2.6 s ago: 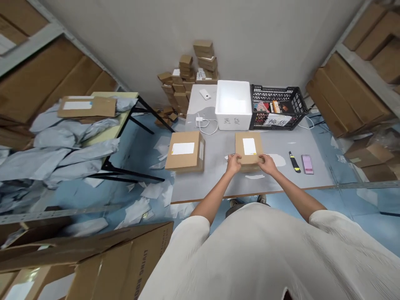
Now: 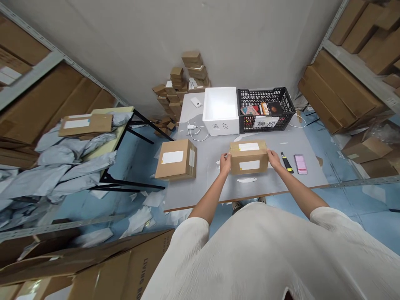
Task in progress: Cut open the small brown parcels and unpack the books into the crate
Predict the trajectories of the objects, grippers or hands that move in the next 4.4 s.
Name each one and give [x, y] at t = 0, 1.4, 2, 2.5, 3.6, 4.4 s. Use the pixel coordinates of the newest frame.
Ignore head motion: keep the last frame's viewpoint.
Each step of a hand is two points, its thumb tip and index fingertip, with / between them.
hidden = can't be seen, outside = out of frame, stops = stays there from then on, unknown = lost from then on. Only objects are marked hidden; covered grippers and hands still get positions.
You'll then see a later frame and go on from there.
small brown parcel with white labels: [249, 157] [248, 156] [247, 164] [248, 163] [252, 159] [232, 156]
left hand: [230, 153]/[228, 154] [231, 151]/[228, 150] [232, 164]/[230, 164] [235, 164]/[226, 154] [237, 164]/[236, 158] [231, 163]/[230, 158]
right hand: [266, 151]/[265, 153] [263, 157]/[264, 147] [262, 160]/[264, 160] [262, 161]/[263, 152] [267, 161]/[267, 159] [244, 159]/[246, 153]

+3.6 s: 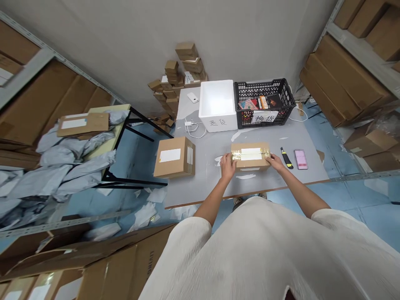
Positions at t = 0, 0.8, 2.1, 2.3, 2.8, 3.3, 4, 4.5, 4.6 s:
small brown parcel with white labels: [250, 155] [229, 153] [249, 148] [247, 146] [233, 148] [226, 155] [245, 154] stops
left hand: [235, 161]/[234, 155] [228, 161]/[227, 155] [248, 157]/[254, 150] [254, 156]/[259, 150] [231, 152]/[227, 145] [207, 161]/[210, 157] [230, 163]/[228, 157] [251, 164]/[251, 156] [251, 164]/[251, 157]
right hand: [265, 157]/[266, 155] [242, 156]/[244, 150] [262, 152]/[262, 147] [261, 150]/[259, 146] [245, 155]/[243, 150] [241, 158]/[240, 151] [262, 159]/[261, 153] [263, 159]/[259, 154] [266, 158]/[262, 154]

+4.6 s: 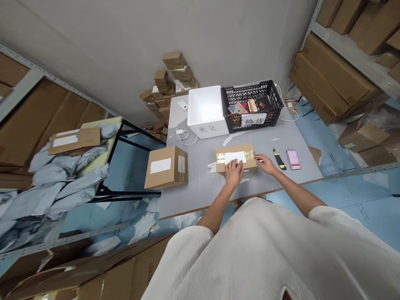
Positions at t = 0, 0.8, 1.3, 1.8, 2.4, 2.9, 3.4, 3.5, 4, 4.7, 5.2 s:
black and yellow utility knife: [279, 159] [277, 157] [276, 154] [235, 155] [232, 156] [231, 156] [237, 154] [237, 155] [256, 152] [271, 152] [267, 152]
left hand: [242, 169]/[243, 161] [243, 169]/[243, 162] [237, 169]/[239, 164] [230, 175]/[233, 165] [231, 176]/[233, 166] [231, 177]/[234, 166] [231, 176]/[232, 164] [231, 175]/[231, 164] [232, 174]/[231, 163] [247, 166]/[246, 155] [248, 167]/[246, 156]
right hand: [258, 161]/[254, 158] [277, 163]/[277, 159] [274, 152]/[275, 152] [239, 157]/[237, 154] [235, 158]/[234, 156] [234, 159]/[233, 156] [238, 157]/[238, 156] [238, 156]/[239, 156] [260, 152]/[259, 153] [273, 154]/[272, 154] [268, 154]/[267, 154]

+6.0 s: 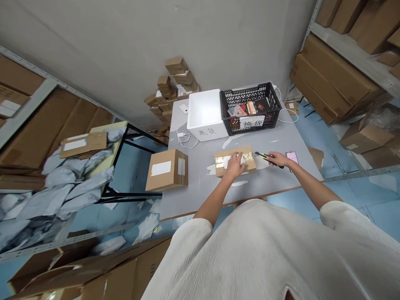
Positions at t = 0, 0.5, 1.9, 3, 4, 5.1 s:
black and yellow utility knife: [267, 158] [261, 159] [263, 152] [249, 158] [250, 152] [252, 157]
left hand: [244, 163]/[242, 153] [241, 159]/[240, 148] [242, 160]/[239, 150] [229, 166]/[228, 159] [241, 176]/[245, 157] [242, 174]/[242, 162]
right hand: [263, 159]/[267, 160] [263, 161]/[260, 157] [264, 154]/[263, 150] [250, 161]/[251, 159] [249, 155]/[251, 155] [255, 155]/[254, 156]

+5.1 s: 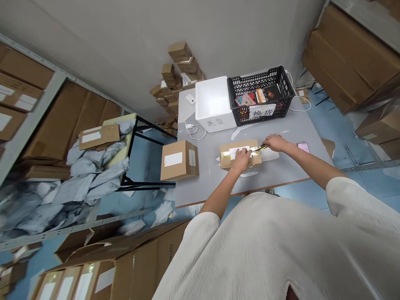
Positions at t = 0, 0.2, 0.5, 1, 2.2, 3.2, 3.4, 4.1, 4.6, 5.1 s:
small brown parcel with white labels: [240, 154] [240, 154] [240, 154] [240, 154] [240, 154] [251, 161] [251, 160] [249, 150] [252, 160] [249, 148]
black and yellow utility knife: [261, 148] [265, 149] [268, 151] [269, 148] [275, 145] [271, 142] [274, 145] [273, 153] [276, 143] [270, 138]
left hand: [252, 164]/[252, 152] [252, 164]/[251, 152] [252, 164]/[252, 152] [249, 154]/[248, 142] [249, 152]/[247, 141] [240, 166]/[233, 154] [240, 160]/[232, 150] [236, 163]/[234, 156] [235, 163]/[229, 154] [238, 164]/[242, 157]
right hand: [265, 146]/[264, 146] [267, 149]/[266, 151] [269, 154]/[268, 155] [269, 149]/[269, 149] [275, 149]/[276, 143] [270, 146]/[271, 145] [272, 145]/[272, 144] [270, 153]/[272, 153] [273, 146]/[275, 145] [268, 140]/[267, 138]

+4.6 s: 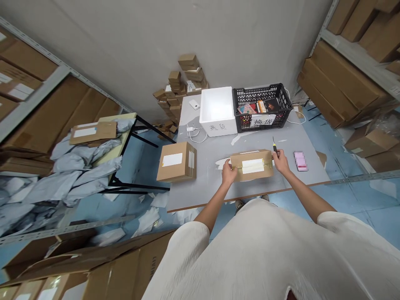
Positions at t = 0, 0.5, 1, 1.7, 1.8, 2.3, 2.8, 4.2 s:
small brown parcel with white labels: [252, 165] [249, 153] stops
black and yellow utility knife: [275, 149] [269, 144] [244, 150] [248, 148] [251, 147] [273, 146] [279, 148] [276, 153]
left hand: [235, 167]/[229, 158] [238, 168]/[242, 161] [240, 164]/[240, 157] [238, 164]/[239, 156] [238, 164]/[239, 156] [238, 163]/[239, 156] [250, 160]/[247, 152] [258, 162]/[254, 152]
right hand: [273, 152]/[274, 152] [268, 146]/[267, 145] [245, 151]/[246, 153] [244, 151]/[247, 151] [247, 150]/[250, 151] [273, 147]/[273, 148] [282, 148]/[283, 152] [277, 153]/[278, 156]

